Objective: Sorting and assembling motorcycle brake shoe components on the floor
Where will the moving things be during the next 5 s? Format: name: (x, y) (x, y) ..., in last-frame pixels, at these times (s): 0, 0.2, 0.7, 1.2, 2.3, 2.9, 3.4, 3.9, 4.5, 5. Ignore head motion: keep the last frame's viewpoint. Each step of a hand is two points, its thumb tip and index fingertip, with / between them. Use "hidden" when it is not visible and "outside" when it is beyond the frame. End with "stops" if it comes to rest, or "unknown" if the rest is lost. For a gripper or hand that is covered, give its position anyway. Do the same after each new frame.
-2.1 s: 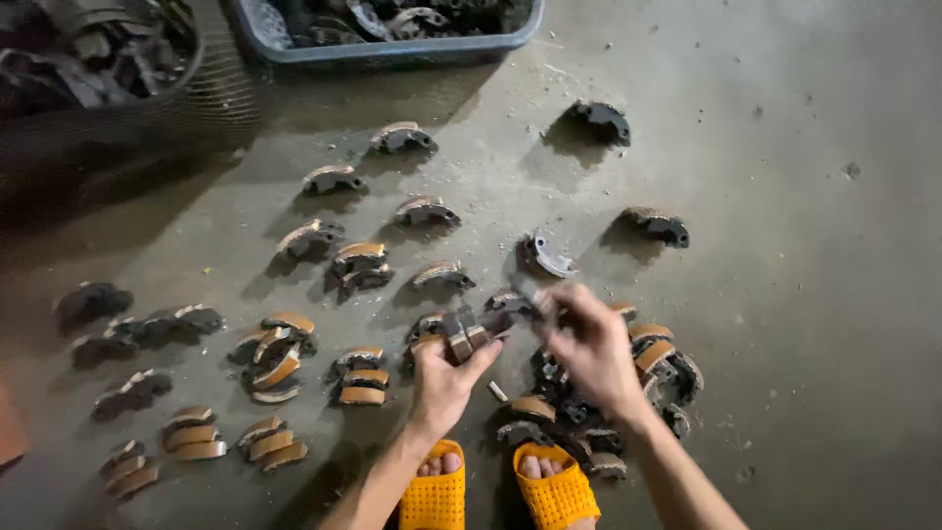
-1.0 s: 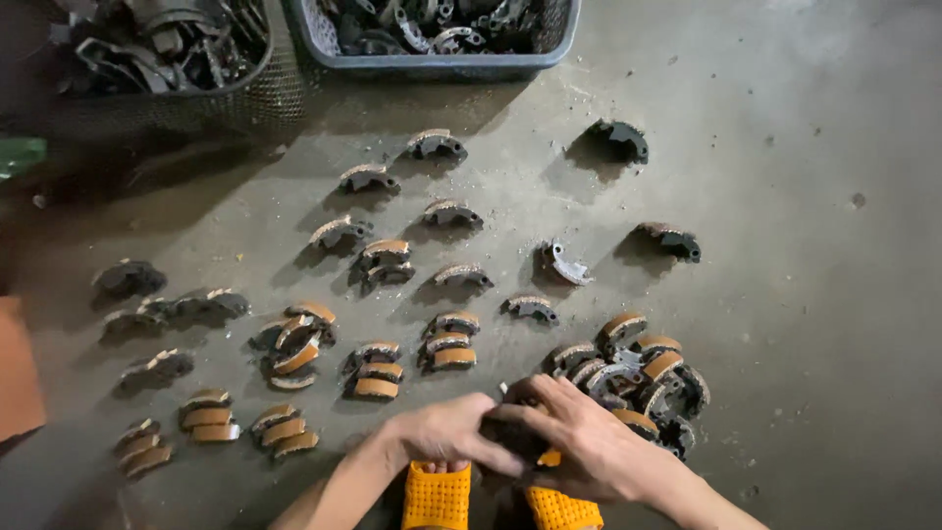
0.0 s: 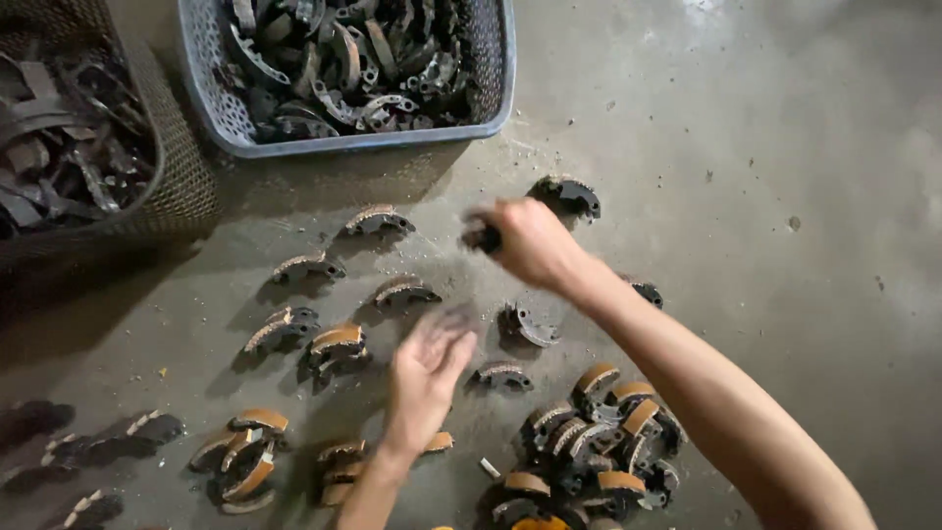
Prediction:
stack of dark brake shoes: (483, 236) (461, 205) (457, 204) (467, 209) stops
single grey brake shoe: (503, 375) (503, 375) (503, 375) (503, 375) (460, 406) (457, 398) (451, 369) (459, 384) (458, 387) hidden
stack of silver-sided brake shoes: (528, 327) (528, 327) (528, 327) (528, 327) (528, 327) (524, 325) (516, 325) (487, 370) (481, 376) (468, 423)
left hand: (474, 347)/(464, 300) (507, 413)/(513, 382) (501, 427)/(505, 424) (489, 422)/(490, 401) (489, 448)/(457, 402) (434, 395)/(463, 390) (489, 385)/(481, 379) (506, 407)/(476, 426) (502, 408)/(473, 431) (475, 454)/(464, 426)
right hand: (467, 233)/(466, 217) (467, 210)/(447, 200) (470, 199)/(465, 195) (477, 266)/(473, 242) (500, 438)/(488, 422) (518, 351)/(533, 300) (512, 355)/(521, 335) (483, 405)/(480, 372) (490, 397)/(486, 369) (507, 477)/(458, 419)

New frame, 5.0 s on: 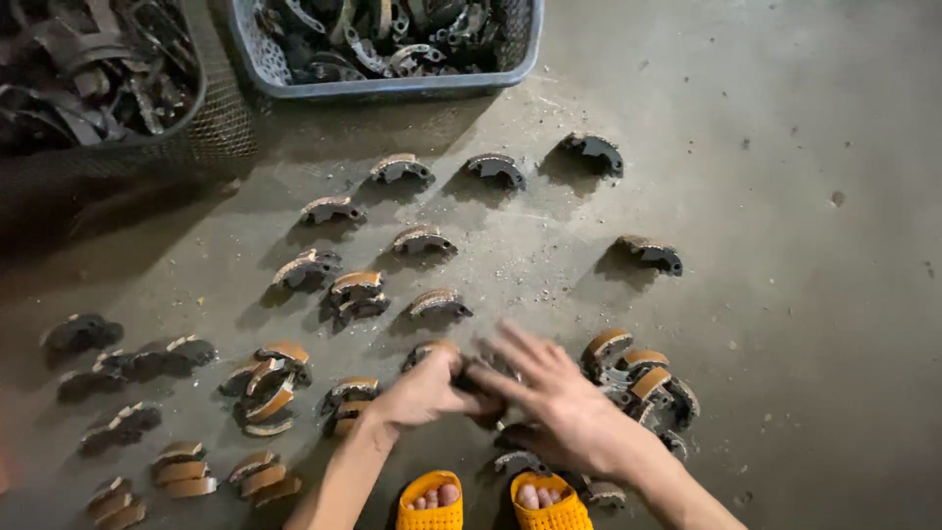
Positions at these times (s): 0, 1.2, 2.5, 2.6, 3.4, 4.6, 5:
stack of silver-sided brake shoes: (478, 377) (491, 356) (508, 271) (507, 269) hidden (532, 263) (532, 263)
stack of worn brake shoes: (306, 268) (306, 268) (306, 268) (306, 268) (306, 268) (169, 311) (127, 313)
left hand: (484, 407)/(475, 380) (511, 371)/(498, 352) (434, 453)/(435, 440) (440, 449)/(441, 439) (289, 492)/(299, 480) outside outside
right hand: (512, 426)/(467, 364) (517, 373)/(493, 341) (526, 266)/(503, 243) (525, 274)/(502, 242) (365, 302)/(334, 263) (190, 307)/(187, 298) (144, 313)/(151, 298)

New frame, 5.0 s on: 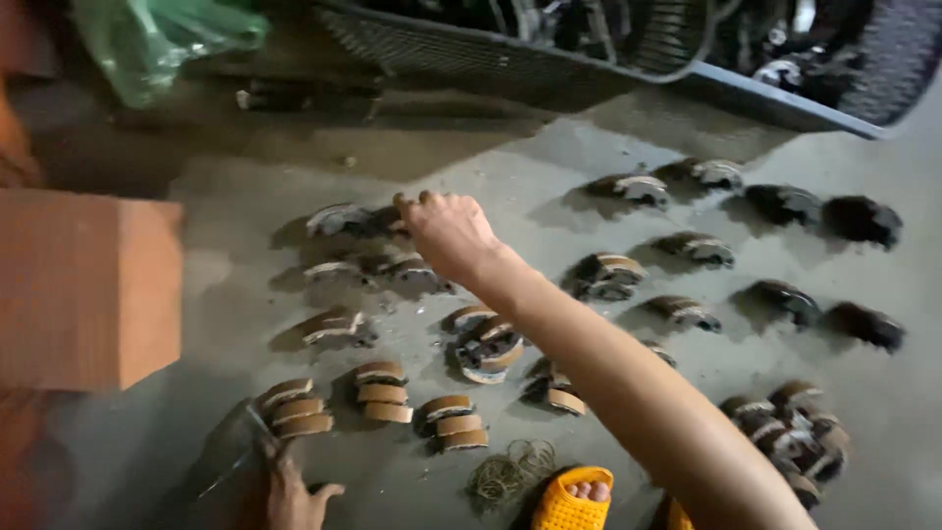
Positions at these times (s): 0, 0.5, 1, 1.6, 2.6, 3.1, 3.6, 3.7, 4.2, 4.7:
stack of tan-lined brake shoes: (493, 344) (493, 344) (493, 344) (488, 339) (456, 409) (496, 454) (457, 451) (455, 440) (480, 402) (513, 446)
left hand: (339, 487)/(289, 454) (339, 491)/(285, 446) (335, 486)/(280, 439) (480, 367)/(481, 350) (453, 404)/(463, 378) (472, 444)/(496, 421) (479, 463)/(473, 444) (466, 435)/(463, 407) (492, 410)/(487, 410) (516, 462)/(508, 423)
right hand: (409, 221)/(417, 207) (531, 293)/(532, 284) (590, 313)/(581, 293) (558, 386)/(550, 373) (546, 329)/(545, 311) (544, 397)/(528, 357) (487, 364)/(482, 334) (486, 394)/(481, 324) (510, 416)/(506, 401) (524, 484)/(511, 433)

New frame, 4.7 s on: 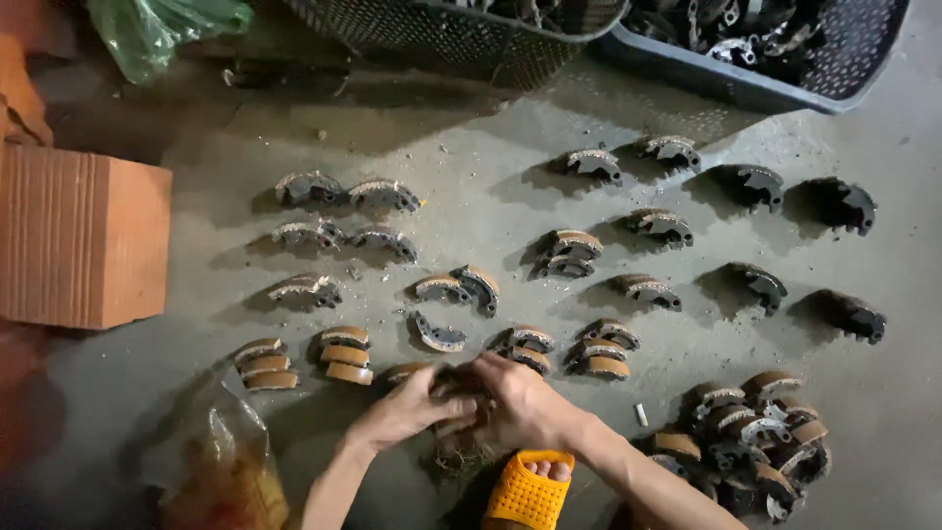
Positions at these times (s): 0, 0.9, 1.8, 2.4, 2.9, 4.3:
stack of tan-lined brake shoes: (459, 387) (484, 372) (719, 362) (692, 329) (694, 334) (708, 337)
stack of orange-lined brake shoes: (439, 334) (439, 334) (439, 334) (439, 334) (400, 308) (422, 329)
left hand: (468, 410)/(471, 380) (468, 389)/(474, 368) (628, 427)/(627, 388) (529, 420)/(532, 408) (435, 332)/(437, 311) (446, 342)/(450, 343)
right hand: (472, 428)/(462, 379) (493, 387)/(492, 367) (733, 366)/(733, 350) (712, 358)/(692, 316) (689, 364)/(684, 333) (490, 313)/(481, 315)

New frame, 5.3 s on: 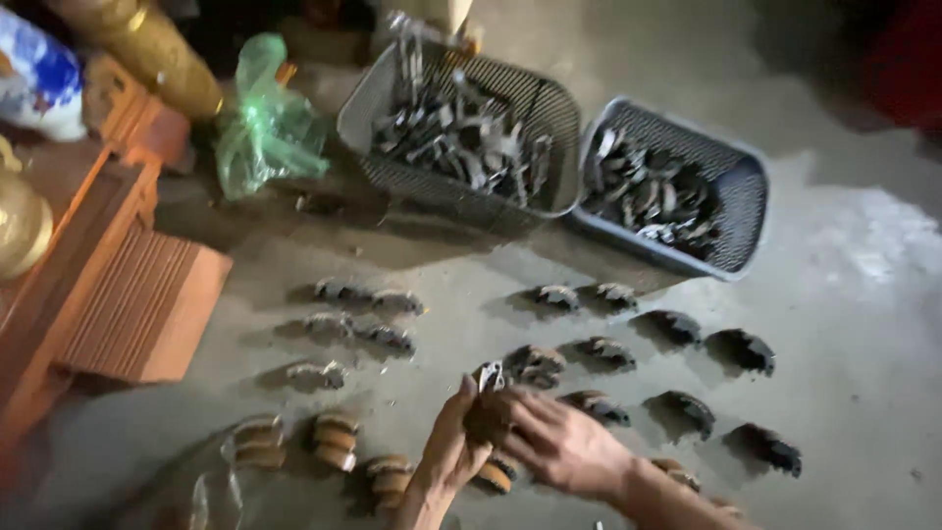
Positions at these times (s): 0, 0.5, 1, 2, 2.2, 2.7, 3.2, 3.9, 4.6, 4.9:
stack of orange-lined brake shoes: (487, 397) (544, 342) (525, 355) (552, 399) (556, 417) (563, 434) (547, 453) (477, 392) (474, 390) (484, 390)
left hand: (466, 381)/(500, 385) (577, 357)/(569, 355) (582, 378)/(560, 364) (587, 430)/(575, 422) (566, 457)/(587, 428) (587, 485)/(567, 433) (517, 464)/(541, 430) (468, 409)/(478, 370) (473, 409)/(472, 371) (478, 411)/(480, 370)
right hand: (506, 442)/(480, 423) (570, 389)/(574, 350) (628, 395)/(635, 375) (601, 442)/(608, 379) (573, 462)/(556, 405) (582, 470)/(571, 420) (555, 471)/(561, 462) (554, 445)/(559, 427) (552, 445)/(554, 434) (558, 449)/(558, 435)

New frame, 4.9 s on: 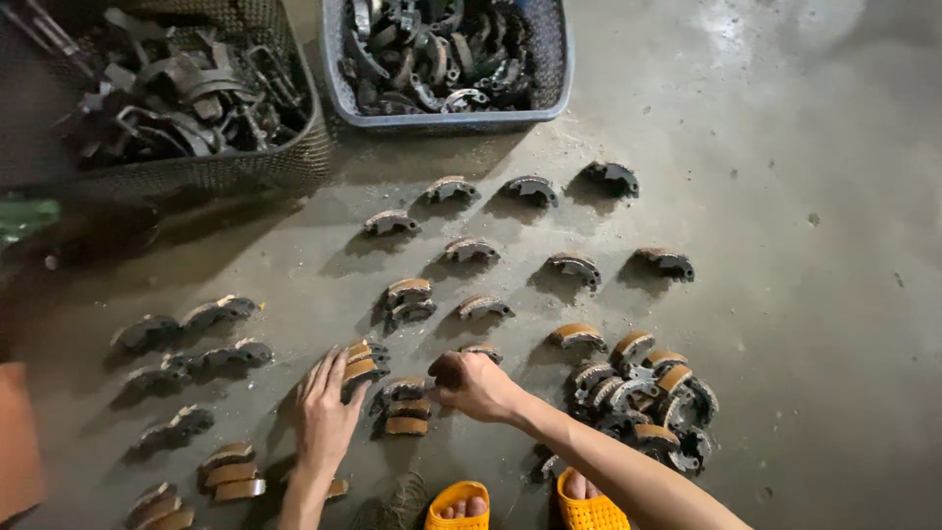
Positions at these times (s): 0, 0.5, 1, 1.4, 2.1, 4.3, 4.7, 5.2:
stack of worn brake shoes: (390, 224) (390, 224) (376, 232) (245, 285) (200, 304) stops
stack of worn brake shoes: (471, 252) (471, 252) (471, 252) (471, 252) (471, 252) (453, 261) (336, 321) (295, 391)
stack of orange-lined brake shoes: (364, 364) (359, 373) (345, 382) stops
left hand: (366, 387)/(345, 350) (366, 392)/(344, 359) outside outside outside outside outside outside
right hand: (438, 394)/(438, 378) (413, 268)/(398, 246) (385, 238)/(368, 222) (265, 285)/(253, 279) (302, 285)/(284, 251) (478, 261)/(460, 242) (352, 316)/(345, 309) (311, 393)/(306, 374)

